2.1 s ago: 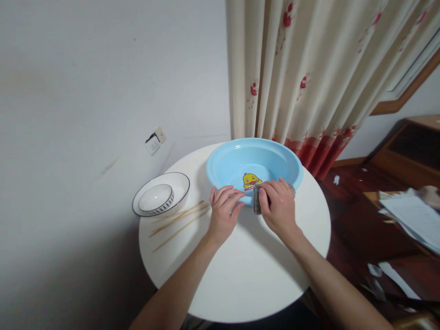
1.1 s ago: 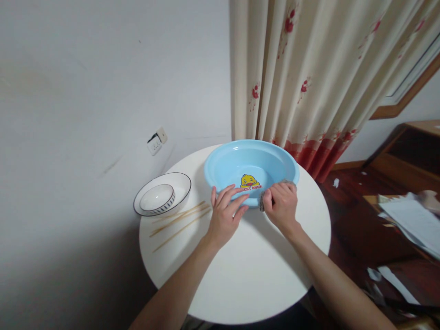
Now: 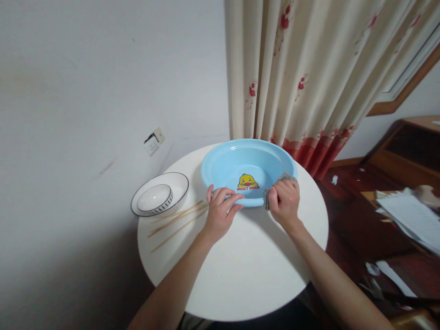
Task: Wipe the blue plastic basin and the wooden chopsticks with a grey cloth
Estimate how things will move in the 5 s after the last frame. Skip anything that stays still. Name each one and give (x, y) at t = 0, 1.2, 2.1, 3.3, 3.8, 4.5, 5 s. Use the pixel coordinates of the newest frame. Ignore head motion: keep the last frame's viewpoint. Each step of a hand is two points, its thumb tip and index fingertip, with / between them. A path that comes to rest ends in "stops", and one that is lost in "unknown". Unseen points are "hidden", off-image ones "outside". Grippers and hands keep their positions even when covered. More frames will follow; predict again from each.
left hand: (241, 203)/(244, 198) (236, 203)/(239, 199) (244, 203)/(247, 198) (248, 206)/(248, 200) (247, 206)/(246, 201) (243, 204)/(243, 199) (246, 205)/(254, 197)
right hand: (272, 188)/(273, 200) (276, 188)/(274, 197) (268, 191)/(267, 201) (265, 194)/(263, 203) (269, 192)/(268, 201) (272, 191)/(270, 200) (267, 192)/(266, 202)

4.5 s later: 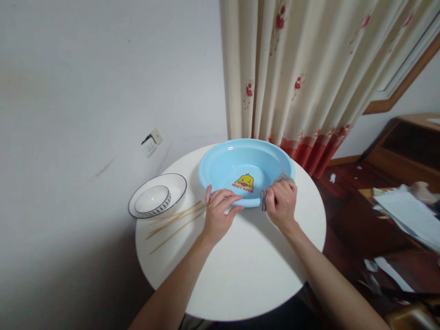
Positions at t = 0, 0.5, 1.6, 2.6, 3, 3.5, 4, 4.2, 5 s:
left hand: (241, 204)/(242, 199) (244, 205)/(252, 197) (243, 204)/(249, 199) (245, 204)/(249, 198) (243, 205)/(247, 200) (242, 203)/(240, 198) (243, 204)/(243, 195) (243, 204)/(244, 192) (243, 202)/(239, 198)
right hand: (270, 190)/(268, 200) (265, 191)/(264, 201) (270, 189)/(270, 199) (261, 193)/(260, 200) (272, 188)/(271, 197) (272, 189)/(272, 198) (272, 189)/(271, 198) (272, 189)/(272, 199) (267, 191)/(265, 199)

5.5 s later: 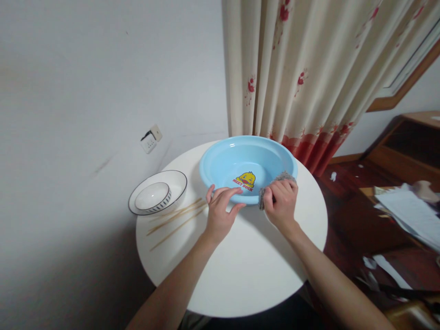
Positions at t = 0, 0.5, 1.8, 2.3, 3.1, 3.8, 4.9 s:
grey cloth: (277, 188) (268, 192) (279, 189) (266, 191) (274, 191) (267, 193) (275, 187)
left hand: (244, 201)/(241, 191) (243, 197)/(240, 194) (240, 199)/(240, 197) (239, 196)/(238, 194) (237, 197)/(236, 195) (238, 199)/(229, 183) (241, 198)/(233, 192)
right hand: (267, 189)/(266, 197) (249, 194)/(248, 196) (269, 189)/(265, 195) (246, 195)/(241, 195) (259, 191)/(255, 195) (252, 193)/(248, 195) (265, 187)/(259, 191)

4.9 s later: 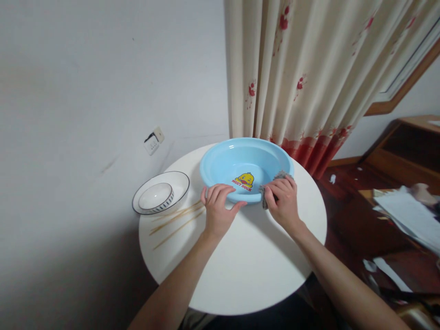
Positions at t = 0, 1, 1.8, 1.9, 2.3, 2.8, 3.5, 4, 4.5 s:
grey cloth: (276, 187) (262, 191) (272, 190) (266, 193) (270, 190) (286, 170) (279, 183) (279, 182) (270, 191)
right hand: (266, 187)/(261, 191) (246, 206)/(237, 197) (258, 199)/(250, 191) (250, 203)/(242, 193) (263, 198)/(255, 190) (290, 174)/(281, 168) (276, 189)/(268, 184) (273, 184)/(268, 187) (254, 195)/(251, 191)

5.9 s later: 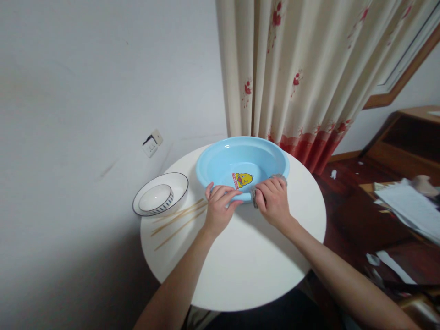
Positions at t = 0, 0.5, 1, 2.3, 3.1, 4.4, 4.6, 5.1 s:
grey cloth: (268, 191) (275, 183) (267, 189) (268, 190) (280, 179) (274, 187) (265, 191) (281, 178)
right hand: (257, 191)/(254, 194) (266, 185)/(262, 190) (256, 191)/(251, 190) (254, 186)/(255, 193) (281, 178)/(272, 182) (263, 194)/(256, 188) (249, 203)/(244, 188) (283, 180)/(273, 179)

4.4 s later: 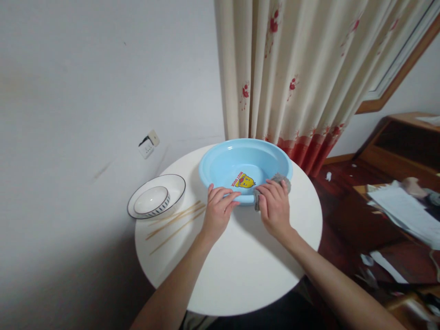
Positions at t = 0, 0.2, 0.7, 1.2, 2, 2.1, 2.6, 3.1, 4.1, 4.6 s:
grey cloth: (272, 189) (263, 193) (278, 180) (275, 184) (265, 195) (265, 195) (264, 195) (275, 182) (265, 196) (276, 185)
left hand: (237, 200)/(240, 194) (237, 200)/(240, 195) (236, 201)/(239, 196) (229, 200)/(234, 193) (245, 208)/(246, 200) (245, 208)/(246, 200) (240, 205)/(245, 201) (237, 205)/(242, 200) (244, 205)/(246, 200) (242, 205)/(244, 201)
right hand: (261, 196)/(254, 189) (248, 205)/(242, 190) (280, 182)/(271, 181) (273, 182)/(269, 190) (252, 193)/(252, 201) (252, 193)/(253, 200) (255, 192)/(255, 200) (276, 180)/(273, 188) (256, 192)/(256, 201) (279, 184)/(272, 189)

